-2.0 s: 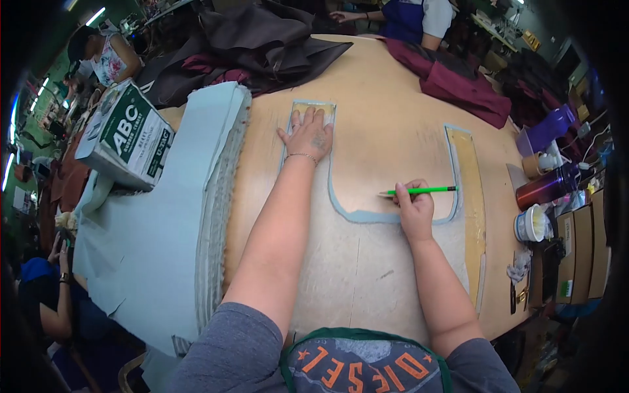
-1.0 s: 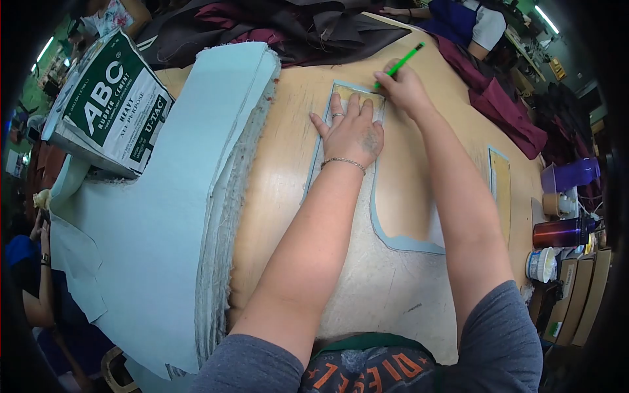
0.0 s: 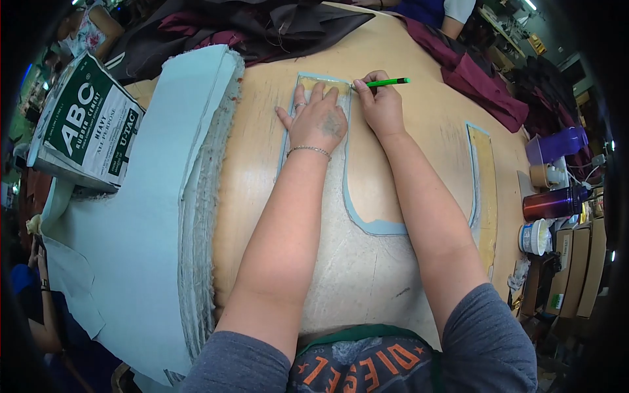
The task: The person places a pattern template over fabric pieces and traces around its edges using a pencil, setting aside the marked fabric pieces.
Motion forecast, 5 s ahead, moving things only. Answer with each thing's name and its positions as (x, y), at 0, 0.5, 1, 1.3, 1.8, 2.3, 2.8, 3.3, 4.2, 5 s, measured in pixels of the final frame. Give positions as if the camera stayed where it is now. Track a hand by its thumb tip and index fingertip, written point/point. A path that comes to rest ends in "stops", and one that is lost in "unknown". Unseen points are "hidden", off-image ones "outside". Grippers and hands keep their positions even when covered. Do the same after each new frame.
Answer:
green pencil: (381, 84) (387, 233) (486, 227) (502, 203) (503, 221) (500, 218) (398, 95) (383, 84) (502, 213) (501, 129)
right hand: (355, 82)/(365, 84) (352, 225)/(360, 219) (464, 230)/(467, 230) (487, 210)/(487, 210) (490, 216)/(486, 216) (490, 212)/(484, 214) (374, 91)/(374, 95) (359, 84)/(364, 85) (486, 216)/(486, 217) (497, 120)/(491, 124)

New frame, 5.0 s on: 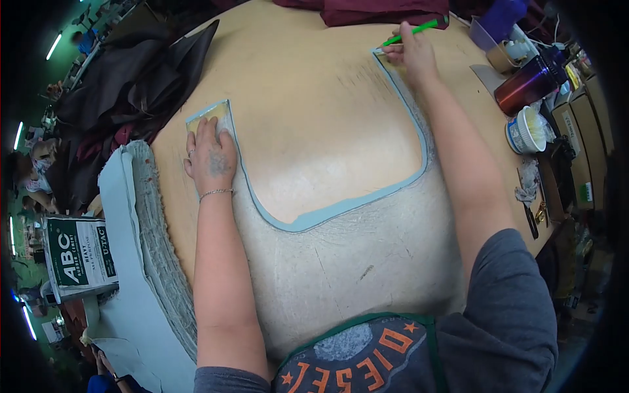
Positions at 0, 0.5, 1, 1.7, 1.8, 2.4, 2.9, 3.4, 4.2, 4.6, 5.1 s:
green pencil: (409, 33) (404, 46) (462, 127) (417, 57) (410, 51) (453, 110) (476, 145) (459, 54) (415, 23) (445, 36) (440, 49)
left hand: (223, 134)/(212, 120) (223, 135)/(213, 121) (224, 135)/(213, 121) (224, 135)/(213, 121) (223, 135)/(212, 121) (223, 135)/(213, 121) (375, 109)/(364, 85) (418, 99)/(399, 73) (416, 99)/(403, 66) (417, 103)/(401, 69) (436, 124)/(418, 71)
right hand: (397, 28)/(395, 36) (382, 46)/(389, 48) (437, 121)/(440, 124) (395, 54)/(400, 57) (389, 48)/(395, 52) (430, 108)/(435, 110) (457, 137)/(455, 141) (443, 51)/(440, 57) (398, 28)/(402, 29) (426, 32)/(429, 37) (423, 46)/(427, 48)

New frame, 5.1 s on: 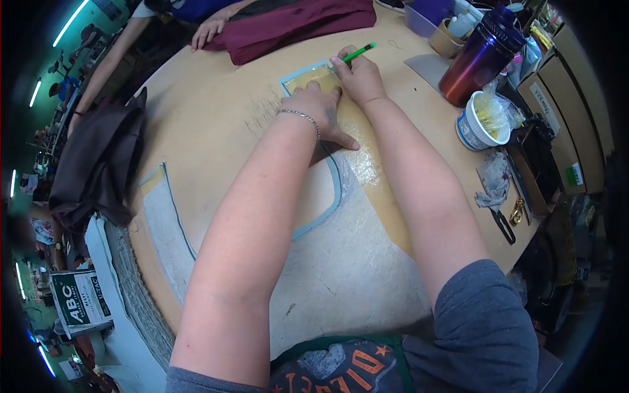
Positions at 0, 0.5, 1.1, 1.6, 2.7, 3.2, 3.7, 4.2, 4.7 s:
green pencil: (353, 55) (476, 264) (390, 69) (415, 134) (453, 233) (419, 300) (500, 233) (459, 229) (463, 215)
gray U-shaped pattern template: (310, 290) (310, 290) (310, 290) (310, 290) (304, 282) (290, 313) (368, 276) (365, 291) (362, 297)
light blue fabric piece: (305, 230) (305, 230) (305, 230) (305, 230) (305, 230) (305, 230) (228, 300) (227, 330) outside
left hand: (351, 148)/(330, 90) (353, 150)/(334, 89) (353, 153)/(333, 91) (354, 151)/(332, 88) (214, 349)/(202, 340) (193, 381)/(198, 372) (232, 359)/(195, 354) (225, 384)/(222, 365) outside
right hand: (331, 59)/(340, 59) (449, 253)/(455, 252) (361, 71)/(364, 74) (392, 136)/(396, 135) (449, 257)/(447, 253) (416, 322)/(435, 294) (495, 252)/(504, 242) (460, 242)/(469, 234) (458, 230)/(469, 220)

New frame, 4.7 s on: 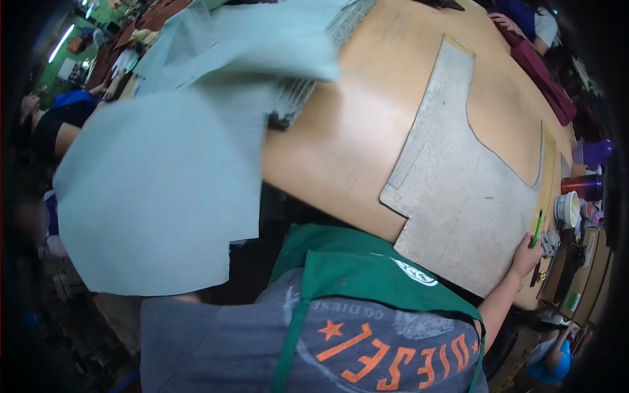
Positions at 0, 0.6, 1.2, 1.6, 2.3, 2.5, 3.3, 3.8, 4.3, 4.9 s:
green pencil: (537, 229) (535, 229) (534, 230) (534, 230) (535, 230) (535, 231) (474, 93) (545, 232) (524, 246) (577, 223)
light blue fabric piece: (177, 167) (179, 228) (173, 227) stops
light blue fabric piece: (182, 39) (182, 39) (240, 39) (230, 38) (237, 28) (241, 24) (344, 78) (484, 170) (497, 188) (488, 194)
left hand: (113, 87)/(136, 74) (127, 227)/(123, 237) (293, 55)/(281, 60) (293, 55)/(282, 59) (276, 44)/(267, 47) (273, 48)/(259, 48) (325, 60)/(315, 37) (378, 102)/(363, 68) (457, 145)/(450, 129) (401, 51)/(417, 54)
right hand: (529, 233)/(533, 239) (530, 235)/(534, 239) (529, 236)/(532, 240) (529, 236)/(532, 240) (529, 235)/(531, 240) (530, 236)/(531, 240) (441, 101)/(438, 99) (533, 235)/(531, 233) (514, 250)/(517, 249) (560, 219)/(559, 204)

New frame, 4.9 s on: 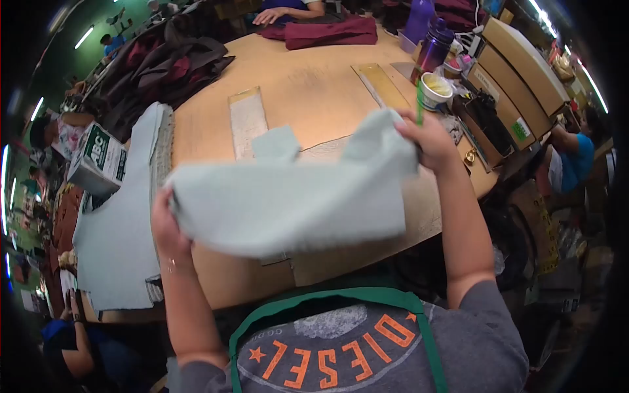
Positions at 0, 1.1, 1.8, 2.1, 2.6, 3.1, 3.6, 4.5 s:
green pencil: (420, 102) (408, 141) (401, 168) (434, 145) (481, 104) (515, 110) (513, 176) (549, 171)
gray U-shaped pattern template: (344, 255) (344, 255) (344, 255) (412, 210) (411, 154) (424, 72) (461, 93) (429, 82)
light blue fabric piece: (295, 201) (296, 192) (306, 191) (304, 192) (301, 192) (298, 193) (312, 172) (297, 181)
left hand: (169, 186)/(183, 171) (233, 260)/(230, 258) (267, 221)/(244, 196) unknown
right hand: (395, 125)/(389, 115) (401, 164)/(404, 146) (416, 171)/(411, 161) (435, 152)/(443, 151) (464, 123)/(460, 108) (487, 99)/(492, 95) (496, 148)/(505, 143) (520, 137)/(532, 129)

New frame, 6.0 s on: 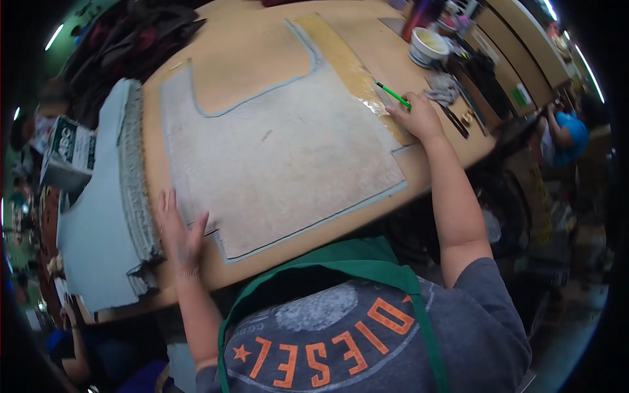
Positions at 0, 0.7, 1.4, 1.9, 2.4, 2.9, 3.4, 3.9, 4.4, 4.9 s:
green pencil: (393, 95) (412, 107) (399, 97) (392, 102) (393, 105) (396, 105) (404, 99) (395, 105) stops
gray U-shaped pattern template: (280, 152) (272, 149) (273, 147) (281, 147) (273, 151) (264, 150) (269, 150) (277, 153) stops
left hand: (201, 212)/(173, 189) (179, 201)/(171, 190) (173, 177)/(172, 178) (182, 185)/(172, 181) (186, 189)/(173, 184) (188, 189)/(175, 177) stops
right hand: (390, 110)/(405, 102) (407, 123)/(412, 116) (393, 116)/(397, 116) (392, 122)/(399, 116) (393, 122)/(401, 113) (396, 120)/(403, 115) (400, 120)/(402, 114) (391, 126)/(399, 121) stops

